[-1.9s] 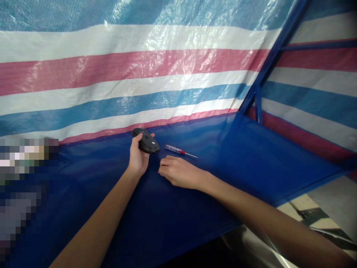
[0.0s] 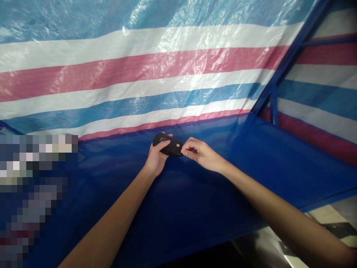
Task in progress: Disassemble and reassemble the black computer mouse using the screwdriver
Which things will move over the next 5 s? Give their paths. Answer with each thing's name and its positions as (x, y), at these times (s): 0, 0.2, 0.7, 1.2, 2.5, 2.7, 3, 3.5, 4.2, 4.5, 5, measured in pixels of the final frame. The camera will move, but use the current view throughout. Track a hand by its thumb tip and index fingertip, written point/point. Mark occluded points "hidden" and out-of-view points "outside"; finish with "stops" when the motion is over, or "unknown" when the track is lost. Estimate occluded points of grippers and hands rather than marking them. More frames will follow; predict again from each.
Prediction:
black computer mouse: (168, 145) (170, 145) (170, 145) (171, 145) (178, 150) stops
left hand: (170, 141)/(165, 133) (169, 140)/(166, 134) (169, 140)/(165, 136) (170, 140)/(165, 135) (177, 143)/(172, 137) (176, 142)/(171, 137) (177, 142)/(173, 137) (172, 138)/(172, 138) (168, 136)/(172, 139) stops
right hand: (184, 150)/(185, 154) (184, 147)/(185, 150) (184, 148)/(183, 148) (184, 147)/(184, 148) (190, 146)/(193, 142) (192, 146)/(194, 143) (192, 146)/(194, 145) (190, 149)/(191, 144) (189, 149)/(187, 146) (190, 150)/(186, 141) (191, 149)/(184, 137)

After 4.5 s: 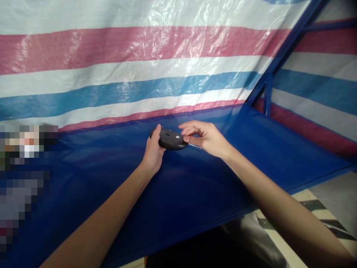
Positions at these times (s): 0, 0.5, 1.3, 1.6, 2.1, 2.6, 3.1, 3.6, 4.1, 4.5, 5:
left hand: (160, 126)/(164, 129) (159, 125)/(163, 127) (157, 125)/(164, 130) (156, 125)/(164, 130) (153, 125)/(162, 129) unknown
right hand: (184, 140)/(180, 131) (185, 140)/(178, 126) (189, 141)/(177, 138) (188, 142)/(176, 137) (178, 148)/(169, 135) (178, 149)/(168, 134) (182, 142)/(176, 138) (184, 140)/(180, 140) (184, 138)/(181, 141) (186, 141)/(182, 143) (188, 144)/(184, 146)

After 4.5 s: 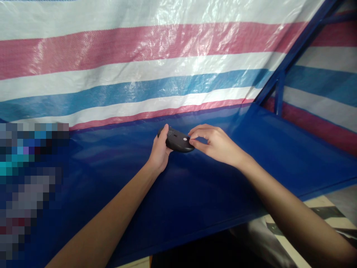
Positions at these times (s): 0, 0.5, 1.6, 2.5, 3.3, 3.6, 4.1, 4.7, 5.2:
black computer mouse: (177, 141) (177, 141) (177, 140) (186, 148) (190, 148) (190, 140) (202, 153) stops
small screwdriver with clear and red handle: hidden hidden hidden hidden (196, 124) (211, 118) (200, 125) (203, 126) (205, 127)
left hand: (167, 125)/(172, 128) (167, 124)/(173, 129) (167, 125)/(171, 127) (188, 135)/(183, 132) (182, 135)/(183, 136) (179, 135)/(180, 131) (193, 144)/(196, 144) (195, 149)/(196, 147) (196, 148)/(196, 149)
right hand: (192, 140)/(189, 143) (194, 143)/(191, 146) (191, 144)/(187, 138) (189, 132)/(183, 133) (197, 128)/(198, 130) (206, 114)/(207, 122) (193, 126)/(197, 134) (196, 131)/(194, 128) (193, 129)/(198, 133)

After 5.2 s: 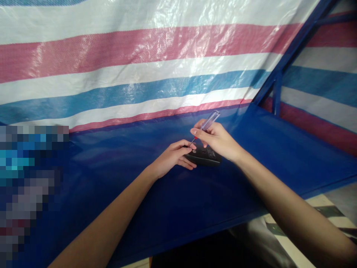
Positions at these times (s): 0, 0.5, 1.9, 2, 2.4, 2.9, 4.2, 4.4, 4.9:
small screwdriver with clear and red handle: (203, 128) (204, 129) (209, 127) (209, 127) (210, 127) (209, 126) (201, 138) stops
left hand: (194, 149)/(194, 149) (194, 148)/(194, 151) (195, 145)/(192, 147) (195, 145)/(192, 148) (196, 149)/(192, 149) (195, 146)/(195, 147) (175, 139)/(177, 141) (177, 145)/(179, 145) (174, 140)/(180, 137)
right hand: (191, 130)/(196, 134) (194, 128)/(197, 133) (204, 128)/(207, 127) (204, 128)/(207, 127) (203, 128)/(206, 128) (202, 128)/(204, 129) (195, 139)/(192, 138) stops

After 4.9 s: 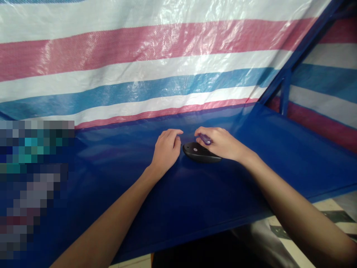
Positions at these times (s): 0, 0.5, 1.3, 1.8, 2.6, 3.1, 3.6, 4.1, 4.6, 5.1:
black computer mouse: (201, 153) (203, 153) (203, 158) (204, 156) (202, 151) (199, 146) (185, 133) (194, 138) (201, 152) (199, 155)
small screwdriver with clear and red handle: (204, 138) (206, 136) (206, 136) (211, 128) (209, 133) hidden hidden hidden (210, 135) (210, 135)
left hand: (178, 138)/(184, 135) (207, 164)/(205, 153) (209, 175)/(202, 152) (211, 172)/(202, 151) (210, 166)/(202, 143) (207, 158)/(198, 134) (192, 137)/(181, 121) (197, 141)/(185, 123) (205, 164)/(202, 141) (201, 169)/(202, 147)
right hand: (200, 140)/(195, 139) (203, 138)/(198, 136) (203, 137)/(198, 134) (200, 130)/(199, 130) (211, 139)/(206, 137) (209, 138)/(202, 138) (194, 152)/(184, 127) (198, 153)/(189, 135) (208, 167)/(195, 151) (203, 169)/(191, 155)

